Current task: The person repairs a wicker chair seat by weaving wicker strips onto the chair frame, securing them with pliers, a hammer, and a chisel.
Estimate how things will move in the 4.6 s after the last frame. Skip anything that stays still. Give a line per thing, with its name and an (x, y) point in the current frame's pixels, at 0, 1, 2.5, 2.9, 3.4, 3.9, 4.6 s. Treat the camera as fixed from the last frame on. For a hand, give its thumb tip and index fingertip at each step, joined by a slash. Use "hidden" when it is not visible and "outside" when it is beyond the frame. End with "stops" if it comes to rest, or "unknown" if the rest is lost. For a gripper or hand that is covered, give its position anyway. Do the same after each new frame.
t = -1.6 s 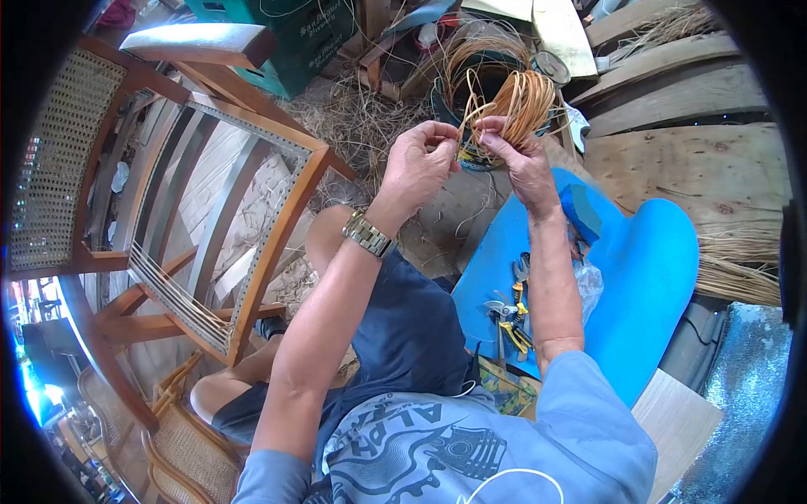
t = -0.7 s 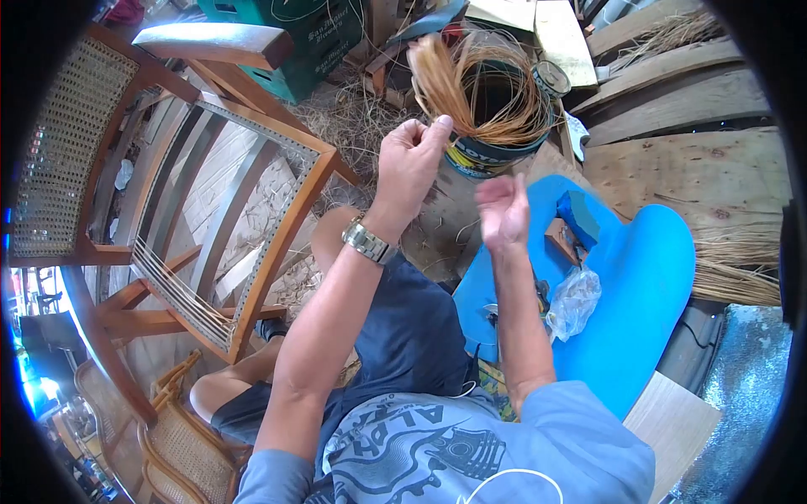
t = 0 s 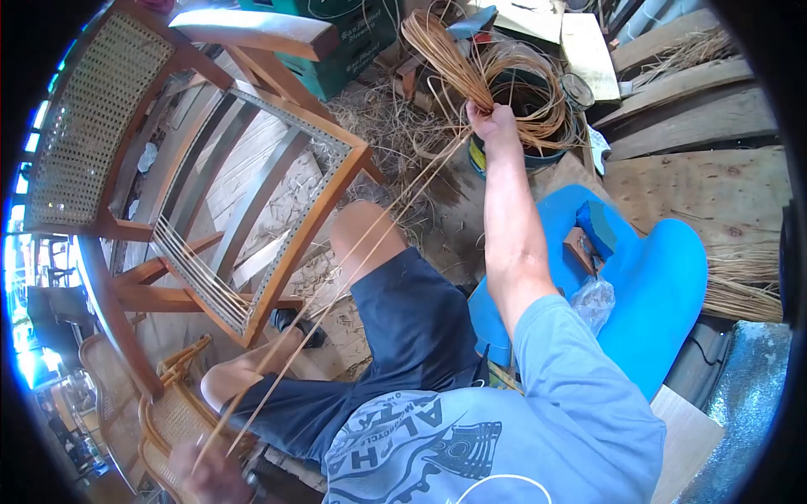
coiled bundle of wicker strips: (469, 83) (441, 158) stops
long loose wicker strip: (330, 302) (221, 433) (197, 379) (240, 399) (248, 372) (240, 377) (236, 409)
left hand: (183, 473)/(189, 470) (247, 426)/(250, 422) (198, 425)/(200, 422) (233, 405)/(240, 403) (231, 407)/(239, 410) (230, 419)/(237, 421) (236, 431)/(239, 430)
right hand: (492, 102)/(480, 90) (239, 311)/(219, 287) (306, 272)/(310, 257) (244, 404)/(247, 397) (274, 320)/(282, 321) (261, 322)/(268, 321) (256, 186)/(243, 168)

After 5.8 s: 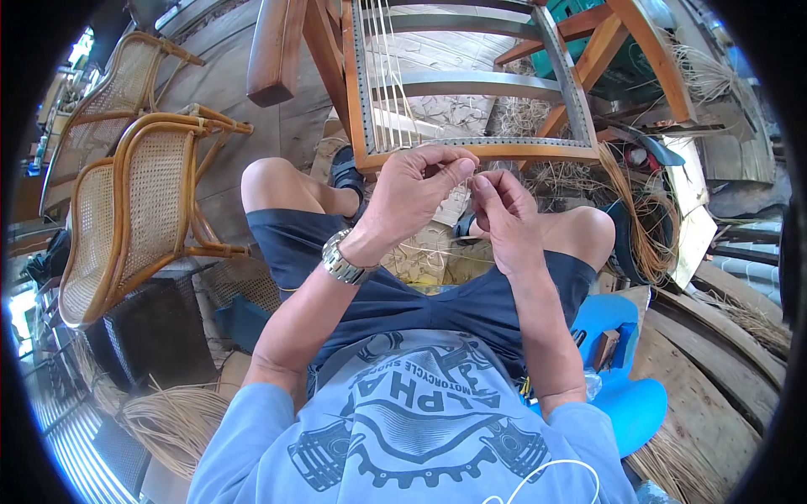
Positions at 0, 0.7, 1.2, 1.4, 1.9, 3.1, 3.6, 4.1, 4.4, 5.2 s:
long loose wicker strip: (474, 176) (465, 177) (493, 162) (484, 163) (473, 184) (493, 271) (489, 220) (442, 238) (439, 246) (434, 223)
yellow-handled pruning shears: hidden hidden hidden hidden hidden (544, 358) (597, 359) (486, 233) (505, 203) (466, 260)
left hand: (471, 166)/(473, 162) (437, 163)/(426, 159) (456, 180)/(449, 154) (468, 194)/(459, 169) (421, 121)/(428, 124) (503, 173)/(507, 164) (487, 240)/(484, 238) (441, 258)/(440, 255) (423, 274)/(422, 274) (433, 239)/(436, 242)
right hand: (479, 180)/(471, 187) (497, 185)/(496, 189) (501, 176)/(491, 171) (490, 178)/(481, 172) (504, 221)/(496, 213) (524, 374)/(563, 357) (606, 358)/(600, 330) (511, 261)/(452, 218) (533, 216)/(478, 181) (466, 269)/(442, 261)

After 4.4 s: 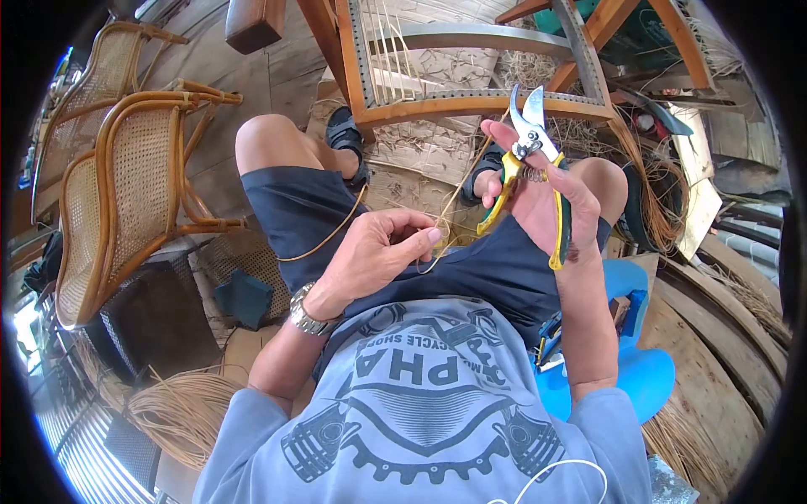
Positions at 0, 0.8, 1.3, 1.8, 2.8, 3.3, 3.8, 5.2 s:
long loose wicker strip: (454, 202) (446, 176) (438, 174) (450, 162) (439, 159) (443, 178) (448, 187) (441, 176)
yellow-handled pruning shears: (530, 154) (484, 217) (643, 262) (605, 295) stops
left hand: (436, 234)/(434, 234) (446, 195)/(449, 198) (422, 178)/(431, 179) (440, 151)/(454, 154) (433, 185)/(433, 172) (435, 177)/(440, 172) (438, 200)/(444, 186) (435, 166)/(432, 164)
right hand: (564, 168)/(495, 130) (486, 227)/(456, 219) (637, 241)/(634, 242) (644, 232)/(652, 221) (452, 168)/(446, 157) (444, 191)/(442, 186) (452, 194)/(449, 192) (447, 183)/(445, 180)

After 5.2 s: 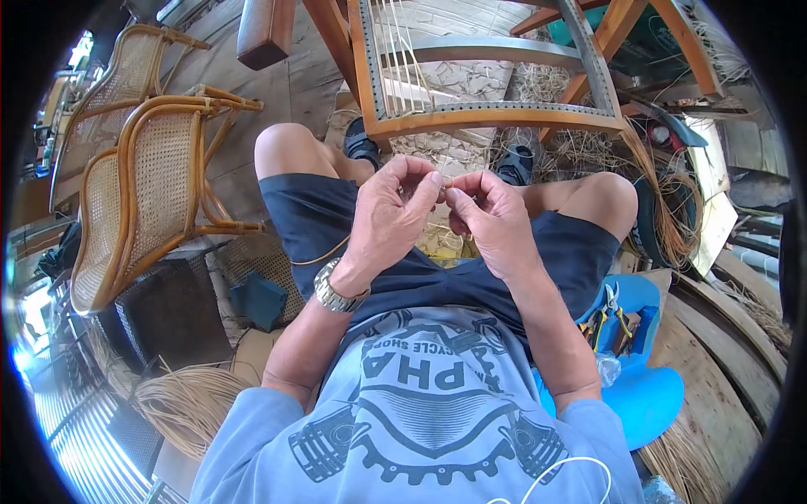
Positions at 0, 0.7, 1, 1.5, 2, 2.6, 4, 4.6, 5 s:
long loose wicker strip: (444, 186) (445, 183) (478, 177) (517, 174) (510, 174) (516, 219) (568, 244) (555, 250) (555, 248)
partly woven wicker strip: (424, 86) (424, 86) (424, 86) (427, 83) (435, 63) outside (562, 171) (595, 173) (577, 26)
left hand: (437, 177)/(435, 175) (444, 180)/(441, 184) (437, 139)/(439, 141) (436, 57)/(435, 67) (446, 71)/(440, 78) outside (608, 134)/(598, 122) (638, 208)/(645, 200) (560, 69)/(560, 57)
right hand: (450, 194)/(448, 191) (461, 194)/(462, 187) (491, 179)/(487, 175) (541, 173)/(533, 167) (527, 177)/(521, 171) (541, 179)/(536, 175) (653, 271)/(653, 262) (588, 359)/(589, 359) (571, 370)/(573, 367)

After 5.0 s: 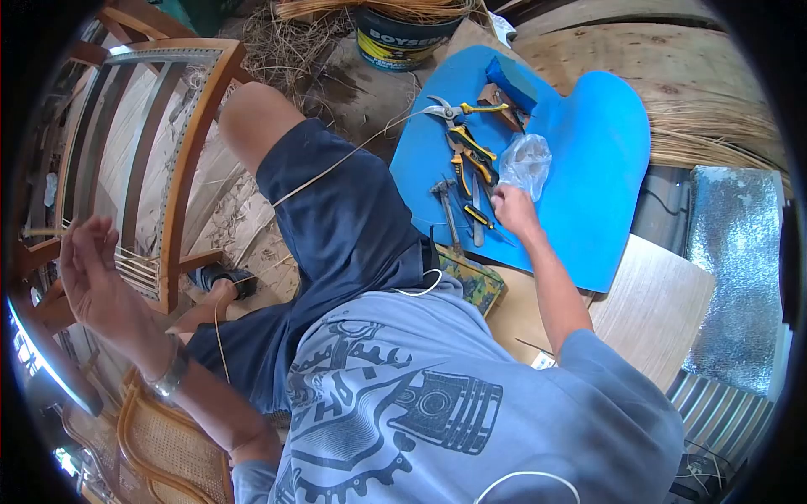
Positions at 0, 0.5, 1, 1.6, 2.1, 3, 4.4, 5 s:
partly woven wicker strip: (50, 232) (34, 290) (62, 299) (66, 338) (68, 333) (163, 306) (139, 326) (150, 324)
white-handled knife: (504, 210) (504, 210) (504, 210) (504, 210) (507, 207) (514, 205) (110, 484) (120, 389)
small yellow and black hand tool: (478, 215) (477, 215) (475, 191) (477, 191) (477, 191) (477, 191) hidden hidden
left hand: (83, 237)/(81, 220) (57, 317)/(50, 314) (71, 298)/(69, 284) (89, 325)/(89, 301) (90, 332)/(91, 312) (131, 302)/(134, 283) (155, 322)/(164, 313) (174, 323)/(177, 312)
right hand: (496, 197)/(496, 192) (482, 223)/(484, 206) (481, 204)/(482, 189) (502, 170)/(504, 160) (504, 207)/(512, 197) (508, 191)/(511, 188) (218, 251)/(211, 246) (163, 286)/(154, 280)

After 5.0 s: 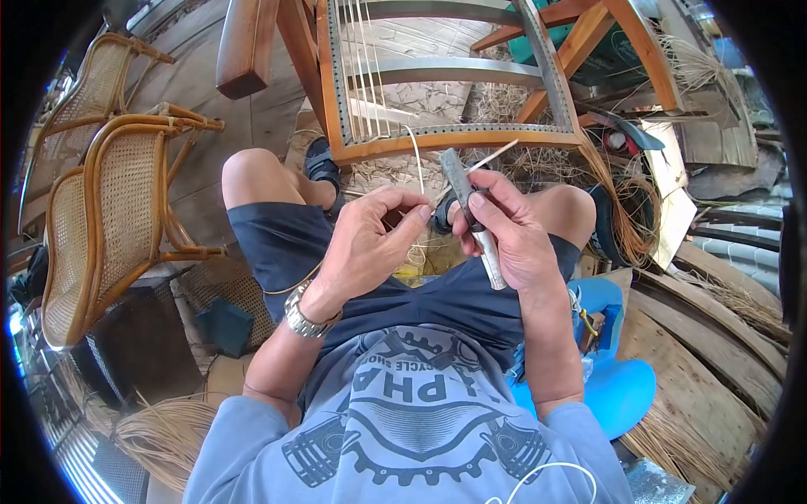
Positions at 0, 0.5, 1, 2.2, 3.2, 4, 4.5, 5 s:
long loose wicker strip: (290, 287) (290, 287) (290, 287) (290, 287) (290, 287) (290, 287) (556, 263) (472, 260)
partly woven wicker strip: (422, 186) (426, 193) (436, 184) (436, 193) (416, 179) (426, 159) (383, 181) (380, 192)
white-handled knife: (473, 217) (477, 218) (466, 228) (508, 218) (552, 364) (535, 375) stops
left hand: (426, 215)/(425, 209) (430, 219)/(427, 214) (443, 215)/(444, 213) (450, 225)/(446, 218) (411, 119)/(426, 118) (405, 157)/(430, 114) (434, 234)/(437, 227) (404, 238)/(408, 235)
right hand: (475, 200)/(461, 179) (480, 196)/(468, 179) (468, 206)/(452, 199) (508, 199)/(499, 192) (543, 370)/(545, 375) (593, 327)/(577, 312) (646, 268)/(643, 259) (474, 224)/(465, 220)

